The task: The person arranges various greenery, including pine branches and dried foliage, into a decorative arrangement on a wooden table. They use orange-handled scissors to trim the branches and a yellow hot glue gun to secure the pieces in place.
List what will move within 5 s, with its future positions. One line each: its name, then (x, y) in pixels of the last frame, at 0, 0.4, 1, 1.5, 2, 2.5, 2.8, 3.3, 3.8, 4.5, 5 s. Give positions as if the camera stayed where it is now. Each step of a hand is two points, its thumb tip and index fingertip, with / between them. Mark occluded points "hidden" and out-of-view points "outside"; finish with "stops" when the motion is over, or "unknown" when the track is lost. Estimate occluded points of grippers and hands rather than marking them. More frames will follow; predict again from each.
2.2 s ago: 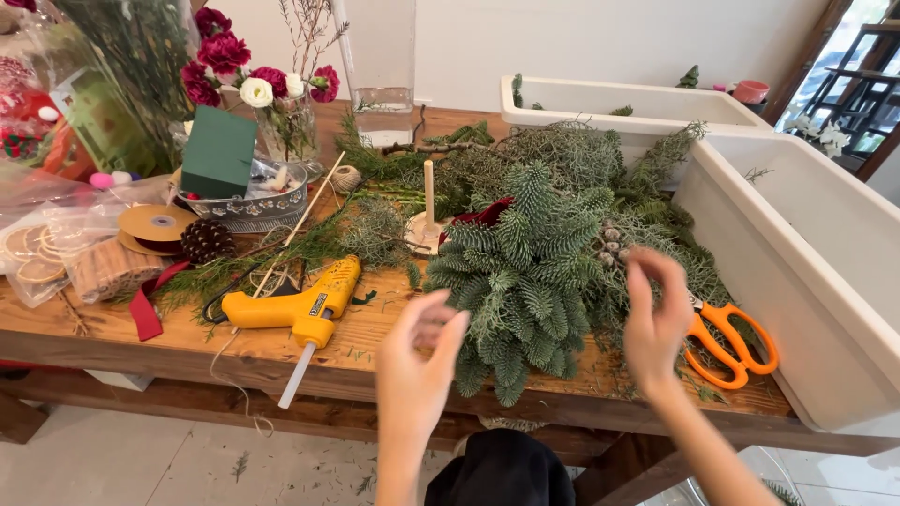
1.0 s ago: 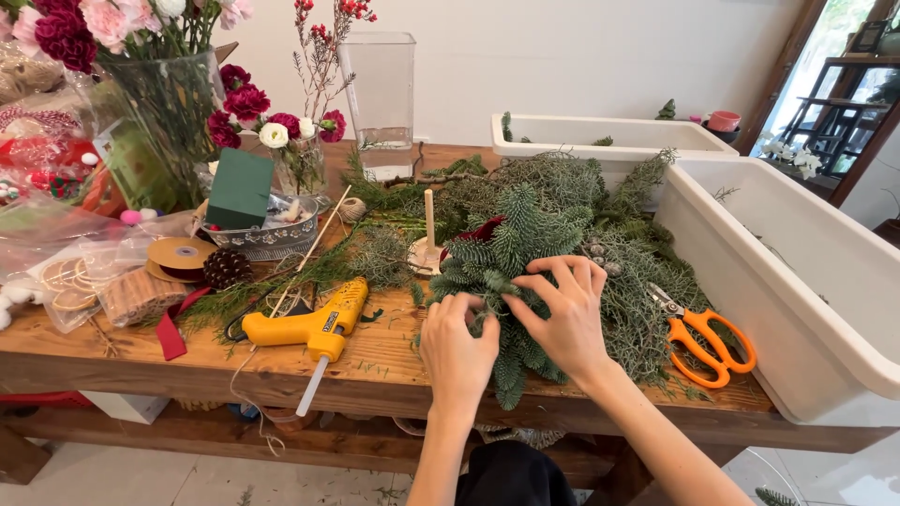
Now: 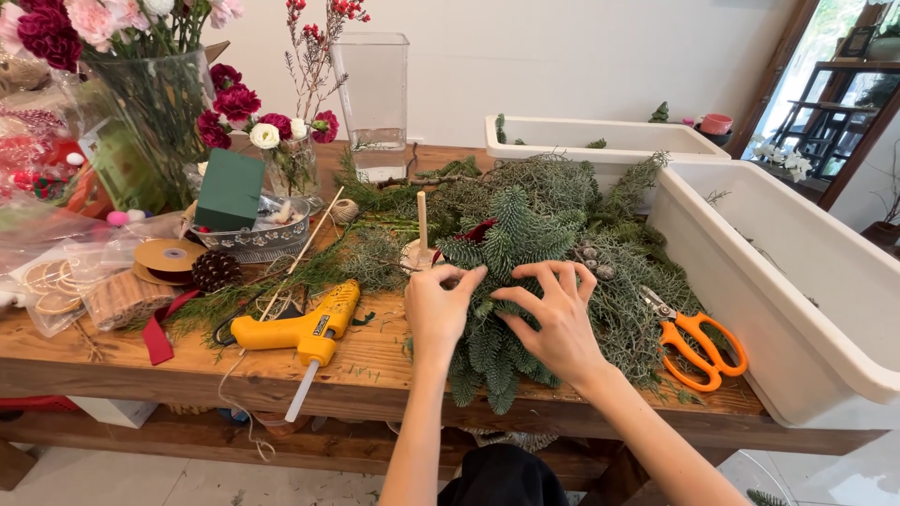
left hand: (488, 273)/(478, 284) (440, 285)/(448, 282) (464, 278)/(463, 287) (435, 350)/(425, 321) (464, 308)/(451, 291) (454, 278)/(445, 273) (459, 273)/(447, 265) (469, 297)/(444, 284) (494, 310)/(464, 306) (499, 312)/(483, 319) (491, 319)/(482, 325)
right hand: (509, 309)/(500, 298) (499, 324)/(499, 294) (498, 320)/(494, 304) (522, 309)/(509, 298) (486, 292)/(490, 294) (491, 295)/(495, 286) (491, 305)/(496, 302) (493, 299)/(491, 292) (460, 312)/(471, 295) (477, 289)/(483, 284) (472, 282)/(477, 277)

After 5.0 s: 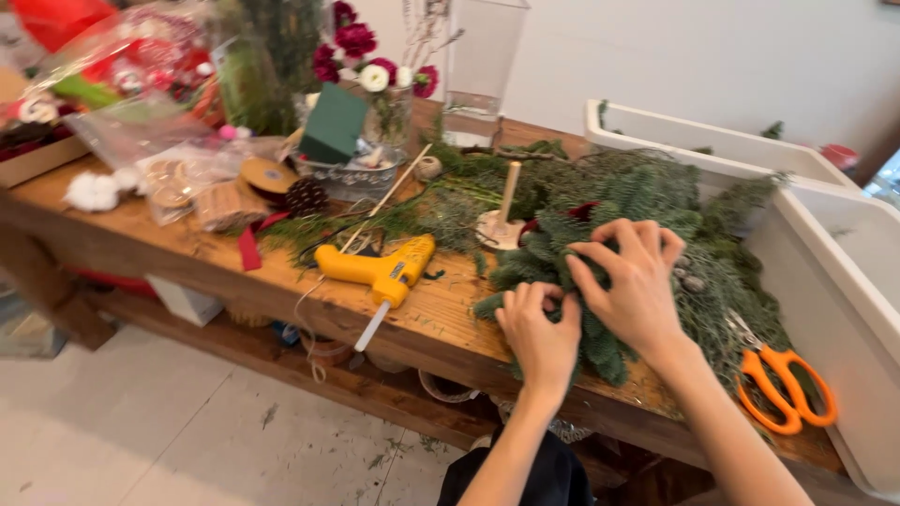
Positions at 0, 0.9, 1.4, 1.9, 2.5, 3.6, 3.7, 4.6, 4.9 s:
orange-handled scissors: (775, 377) (775, 377) (775, 377) (775, 377) (775, 377) (775, 377) (775, 377) (768, 373) (811, 381)
slender pale green cypress sprig: hidden hidden (553, 275) (565, 283) (577, 281) (583, 291) stops
left hand: (573, 301)/(563, 304) (573, 294)/(573, 301) (550, 271)/(550, 275) (556, 308)/(549, 267) (566, 288)/(565, 274) (573, 331)/(570, 317) (567, 323)/(573, 309) (685, 382)/(697, 369) (722, 349)/(728, 342)
right hand: (570, 259)/(575, 255) (574, 261)/(579, 255) (571, 282)/(576, 265) (621, 282)/(607, 277) (632, 327)/(624, 313) (696, 339)/(694, 342) (728, 347)/(724, 351) (763, 389)/(785, 350) (803, 387)/(829, 367)

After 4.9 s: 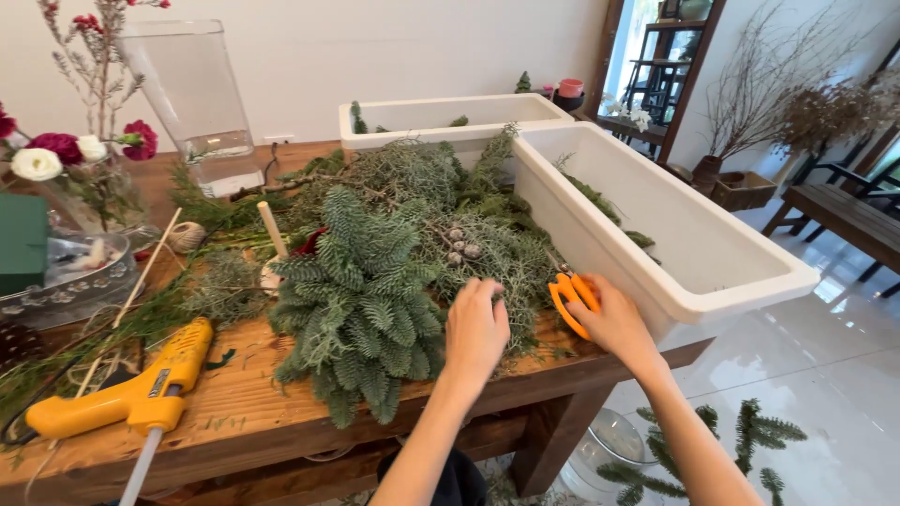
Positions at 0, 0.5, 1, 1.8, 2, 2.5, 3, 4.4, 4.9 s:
orange-handled scissors: (571, 297) (615, 335) (620, 339) (628, 332) (619, 343) (617, 339) (616, 336) (564, 325) (551, 359)
bushy gray-green cypress sprig: hidden hidden hidden (527, 255) (535, 254) (546, 260) (542, 261) (516, 297) (505, 362)
left hand: (500, 304)/(504, 295) (503, 231)/(496, 216) (557, 273)/(553, 283) (498, 278)/(506, 256) (501, 271)/(508, 256) (506, 275)/(520, 261) (511, 282)/(527, 264) (497, 287)/(500, 295) (489, 325)/(492, 319)
right hand: (567, 305)/(581, 277) (605, 338)/(596, 329) (606, 340)/(599, 329) (600, 323)/(591, 310) (588, 344)/(580, 331) (586, 334)/(573, 328) (585, 325)/(573, 333) (566, 267)/(556, 254) (502, 349)/(504, 336)

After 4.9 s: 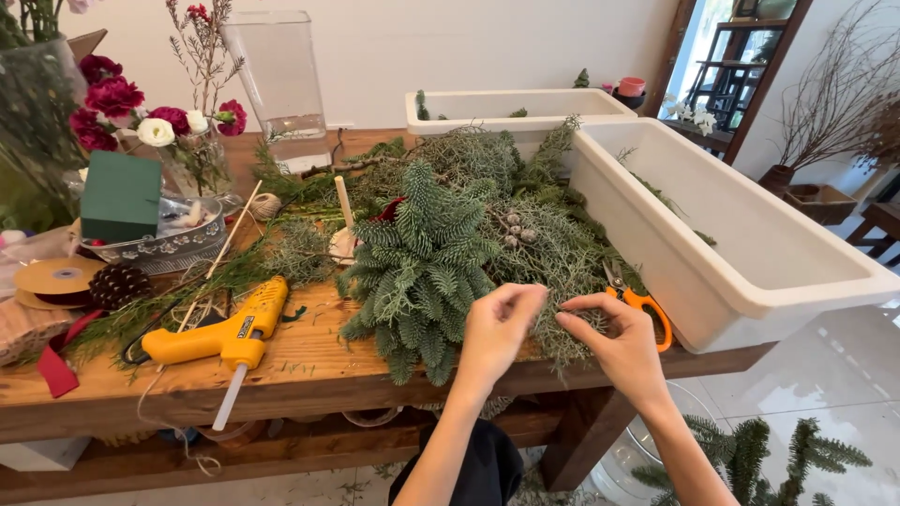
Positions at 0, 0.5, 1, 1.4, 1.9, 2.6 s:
bushy gray-green cypress sprig: (560, 332) (585, 374) (612, 354) (635, 349) (631, 382) (487, 365)
left hand: (547, 295)/(550, 292) (578, 352)/(579, 350) (599, 329)/(597, 318) (598, 283)/(601, 277) (525, 323)/(531, 343) (419, 310)/(423, 283)
right hand: (558, 319)/(560, 308) (607, 309)/(598, 303) (598, 307)/(588, 307) (616, 307)/(599, 302) (602, 352)/(581, 356) (455, 325)/(454, 335)

